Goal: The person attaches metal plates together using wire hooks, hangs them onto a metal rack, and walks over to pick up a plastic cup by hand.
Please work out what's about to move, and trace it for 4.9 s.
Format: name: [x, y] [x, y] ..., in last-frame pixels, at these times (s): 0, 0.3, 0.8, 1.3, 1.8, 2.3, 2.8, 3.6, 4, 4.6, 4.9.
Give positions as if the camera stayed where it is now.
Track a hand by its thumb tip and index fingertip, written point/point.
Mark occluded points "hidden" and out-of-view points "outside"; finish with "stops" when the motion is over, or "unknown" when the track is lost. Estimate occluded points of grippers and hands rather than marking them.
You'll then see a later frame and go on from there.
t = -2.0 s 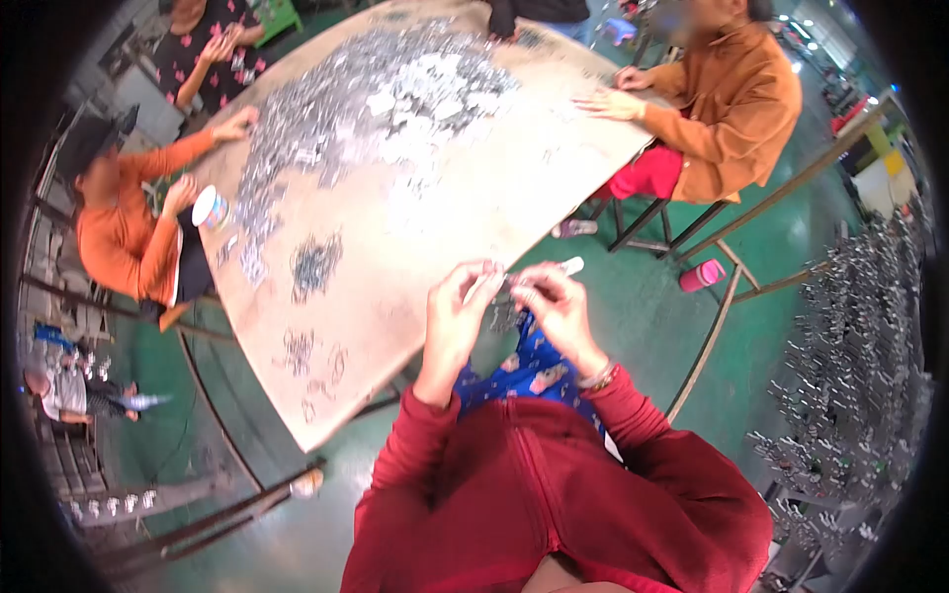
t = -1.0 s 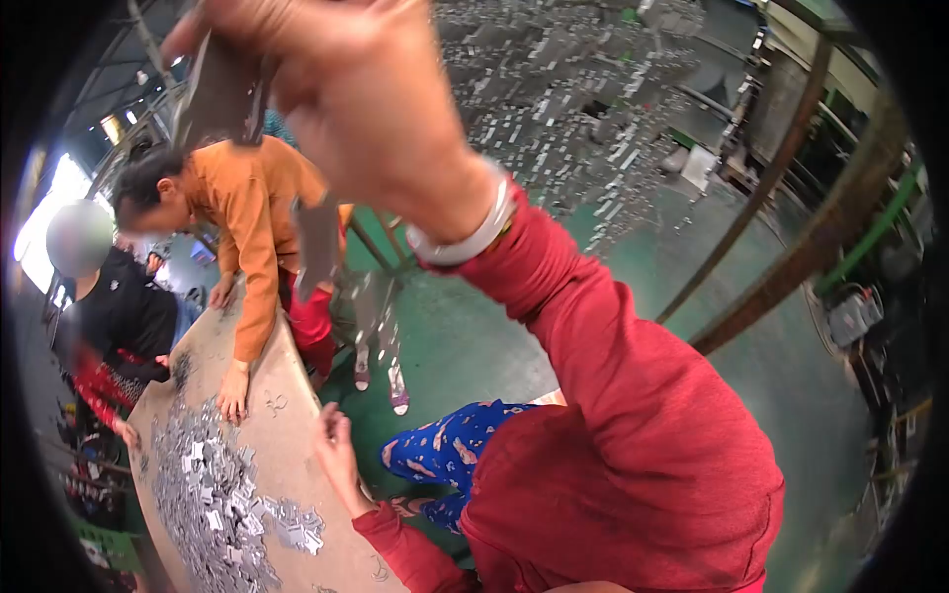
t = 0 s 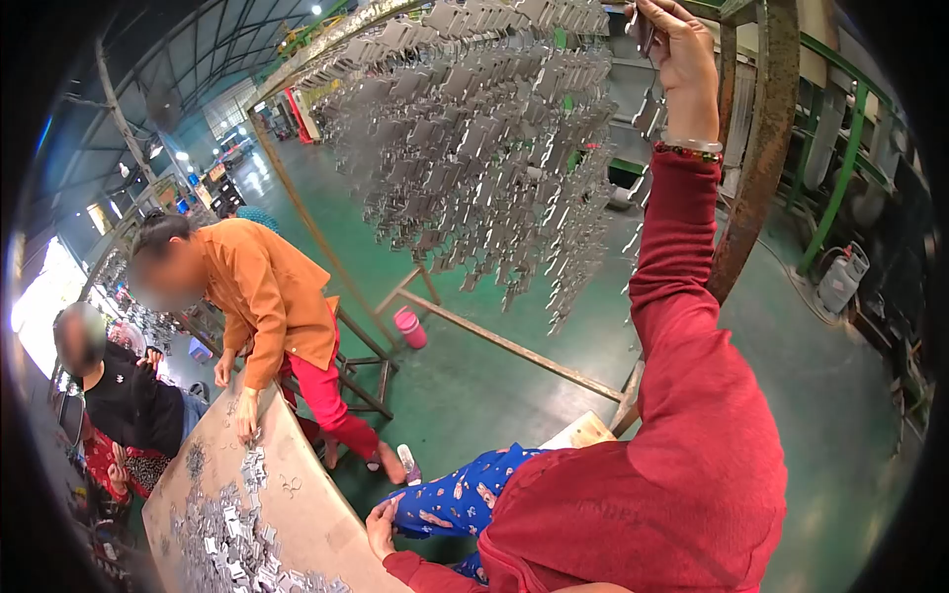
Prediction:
chain of hooked metal plates: [647, 119] [621, 145] hidden hidden hidden hidden hidden hidden hidden hidden hidden
chain of hooked metal plates: hidden hidden hidden hidden hidden hidden hidden [358, 585] [365, 591] outside [370, 585]
bent wire hook: hidden hidden hidden hidden hidden hidden hidden outside outside outside [356, 589]
left hand: [390, 505]/[389, 502] [389, 506]/[388, 502] [386, 505]/[387, 500] [381, 502]/[381, 494] outside outside outside outside/[347, 592] outside outside [362, 590]/[361, 590]
right hand: [651, 3]/[641, 4] outside outside [534, 102]/[532, 90] [255, 377]/[248, 348] [245, 453]/[230, 442] [340, 592]/[329, 589] [360, 574]/[347, 573] [370, 580]/[356, 580] [320, 573]/[311, 574] [323, 579]/[322, 582]

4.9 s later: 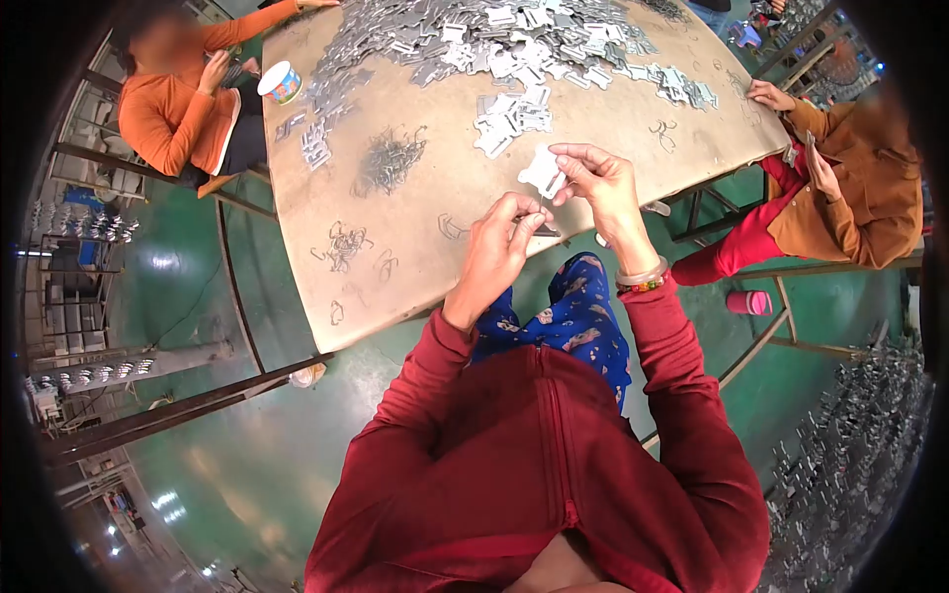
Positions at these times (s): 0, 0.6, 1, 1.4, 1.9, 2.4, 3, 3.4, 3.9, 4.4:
chain of hooked metal plates: [543, 231] [530, 237] [567, 254] [570, 269] [565, 286] [565, 274] [564, 267] [568, 262] [561, 261] [526, 270]
notched silver metal plate: [543, 172] [545, 194] [584, 220] [590, 236] [578, 263] [575, 259] hidden hidden hidden hidden
notched silver metal plate: hidden hidden hidden hidden hidden hidden [523, 112] [566, 174] [562, 208] [550, 243]
bent wire hook: hidden hidden hidden [346, 161] [572, 229] [570, 226] [569, 257] [571, 246] hidden hidden
left hand: [537, 216]/[536, 213] [509, 223]/[501, 203] [344, 186]/[343, 187] [339, 165]/[339, 160] [567, 245]/[574, 236] [567, 243]/[568, 237] [558, 259]/[559, 256] [557, 254]/[560, 250] [564, 254]/[563, 249] [364, 203]/[361, 197]
right hand: [559, 160]/[551, 152] [570, 182]/[563, 170] [609, 211]/[603, 202] [615, 229]/[608, 219] [600, 260]/[596, 249] [596, 264]/[593, 250] [533, 122]/[530, 110] [581, 157]/[568, 162] [583, 199]/[582, 187] [568, 235]/[573, 225]

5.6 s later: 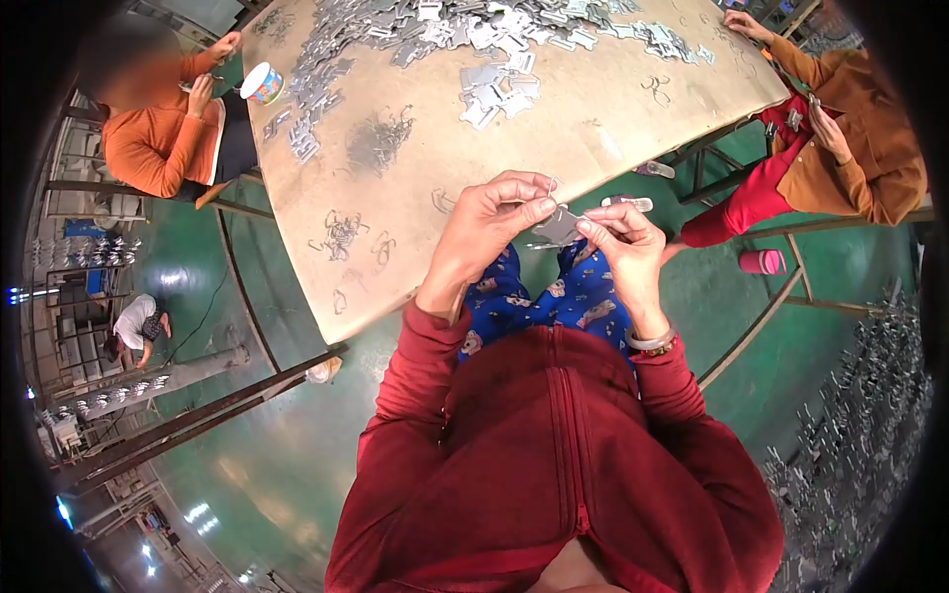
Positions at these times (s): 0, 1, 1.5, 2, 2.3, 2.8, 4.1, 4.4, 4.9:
chain of hooked metal plates: [546, 245] [568, 229] [568, 233] [544, 236] [554, 227] [554, 245] [538, 246] [547, 254] [553, 235]
notched silver metal plate: [558, 225] [576, 213] hidden hidden hidden hidden hidden hidden hidden
notched silver metal plate: hidden hidden hidden [540, 132] [566, 172] [559, 185] [553, 219] [557, 226] hidden
bent wire hook: [553, 191] [564, 172] [583, 225] [581, 217] [580, 213] hidden hidden hidden hidden
bent wire hook: hidden hidden hidden hidden hidden hidden [543, 188] [545, 187] [567, 219]
left hand: [549, 208]/[552, 203] [564, 185]/[569, 186] [569, 226]/[569, 226] [573, 229]/[572, 226] [571, 223]/[570, 216] [554, 233]/[551, 229] [537, 205]/[540, 196] [542, 210]/[545, 206] [552, 226]/[554, 223]
right hand: [583, 224]/[588, 216] [599, 215]/[604, 207] [524, 97]/[517, 77] [552, 135]/[550, 129] [581, 176]/[577, 158] [569, 187]/[568, 166] [568, 227]/[572, 212] [570, 231]/[575, 219] [593, 165]/[580, 158]

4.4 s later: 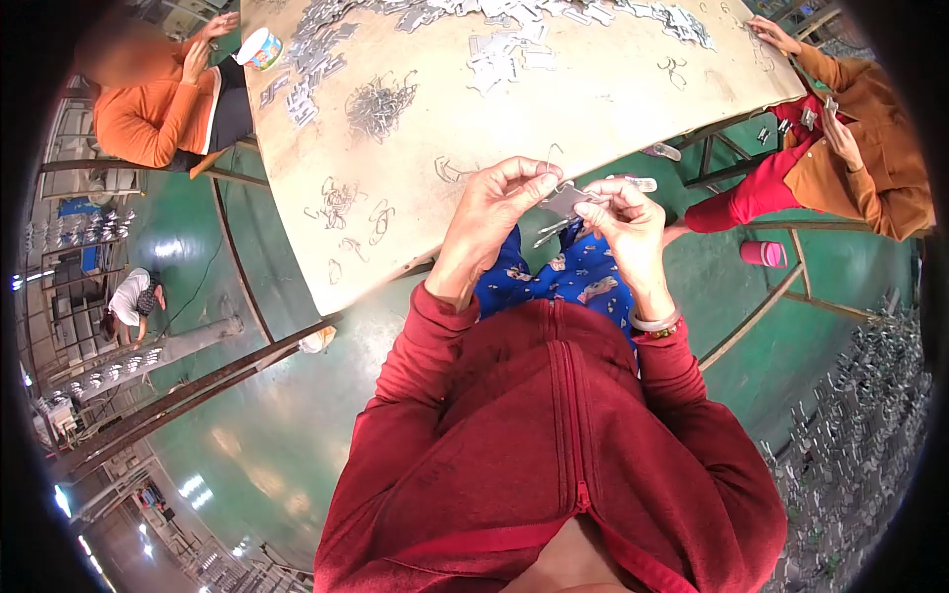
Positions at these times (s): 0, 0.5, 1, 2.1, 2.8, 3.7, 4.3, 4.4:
chain of hooked metal plates: [555, 228] [562, 209] [533, 211] [545, 213] [556, 224] [541, 223] [567, 207] [573, 214]
notched silver metal plate: hidden [533, 46] [537, 75] [549, 183] [564, 190] [551, 202] hidden hidden
bent wire hook: [556, 159] [577, 193] hidden hidden hidden hidden hidden hidden
bent wire hook: hidden hidden hidden hidden hidden [546, 178] [587, 200] [587, 199]
left hand: [552, 182]/[555, 178] [562, 199]/[564, 196] [554, 206]/[551, 201] [514, 203]/[506, 182] [325, 140]/[322, 141] [540, 191]/[544, 187] [573, 200]/[573, 195] [570, 198]/[570, 193]
right hand: [579, 206]/[586, 193] [606, 140]/[593, 132] [541, 74]/[541, 53] [574, 187]/[580, 177] [583, 198]/[591, 191] [567, 212]/[574, 202] [517, 75]/[524, 52] [509, 72]/[514, 45]

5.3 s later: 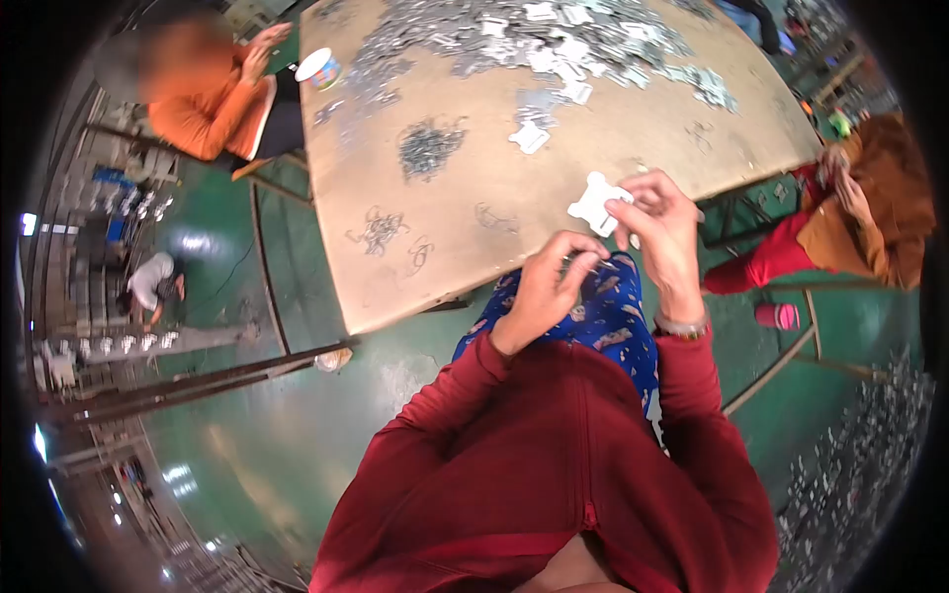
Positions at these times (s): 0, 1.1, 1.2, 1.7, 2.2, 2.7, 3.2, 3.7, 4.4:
notched silver metal plate: [599, 203] [607, 245] [608, 250] [606, 259] [605, 258] [600, 248] hidden hidden hidden
notched silver metal plate: [528, 136] [528, 136] [528, 136] [528, 136] [528, 136] [528, 136] [528, 136] [545, 145] [583, 210]
bent wire hook: hidden hidden hidden [505, 164] [602, 228] [602, 222] hidden hidden hidden
left hand: [592, 257]/[593, 251] [433, 135]/[422, 114] [467, 149]/[466, 134] [507, 165]/[507, 160] [592, 233]/[599, 230] [597, 227]/[600, 225] [601, 261]/[601, 258] [589, 253]/[589, 252] [582, 259]/[582, 253]
right hand: [612, 203]/[622, 190] [620, 251]/[635, 238] [622, 254]/[636, 242] [618, 263]/[631, 251] [615, 264]/[628, 254] [616, 253]/[621, 247] [555, 153]/[563, 142] [548, 151]/[554, 134] [595, 221]/[600, 193]

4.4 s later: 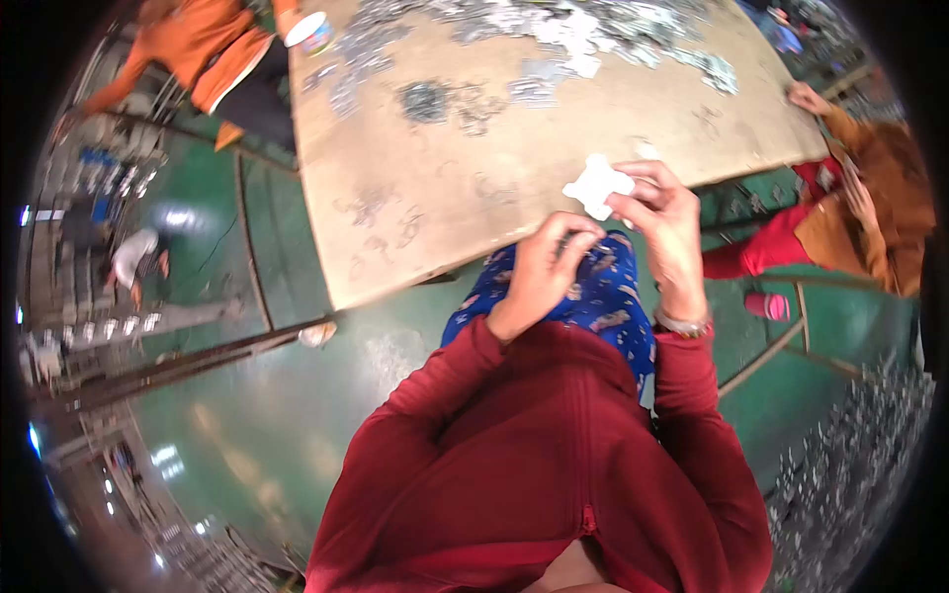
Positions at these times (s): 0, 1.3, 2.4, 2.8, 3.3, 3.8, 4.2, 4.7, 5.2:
chain of hooked metal plates: [580, 248] [564, 250] [593, 246] [625, 236] [659, 262] [897, 404] hidden hidden hidden
notched silver metal plate: [598, 185] [593, 218] [614, 219] [638, 222] [684, 237] hidden hidden hidden hidden
bent wire hook: hidden [355, 193] [617, 185] [626, 190] [679, 216] hidden hidden hidden hidden
left hand: [592, 237]/[591, 231] [351, 194]/[347, 189] [606, 201]/[611, 194] [632, 211]/[635, 201] [670, 226]/[673, 218] unknown
right hand: [610, 198]/[616, 169] [608, 236]/[617, 207] [623, 233]/[635, 213] [639, 235]/[648, 225] [667, 241]/[684, 222] unknown

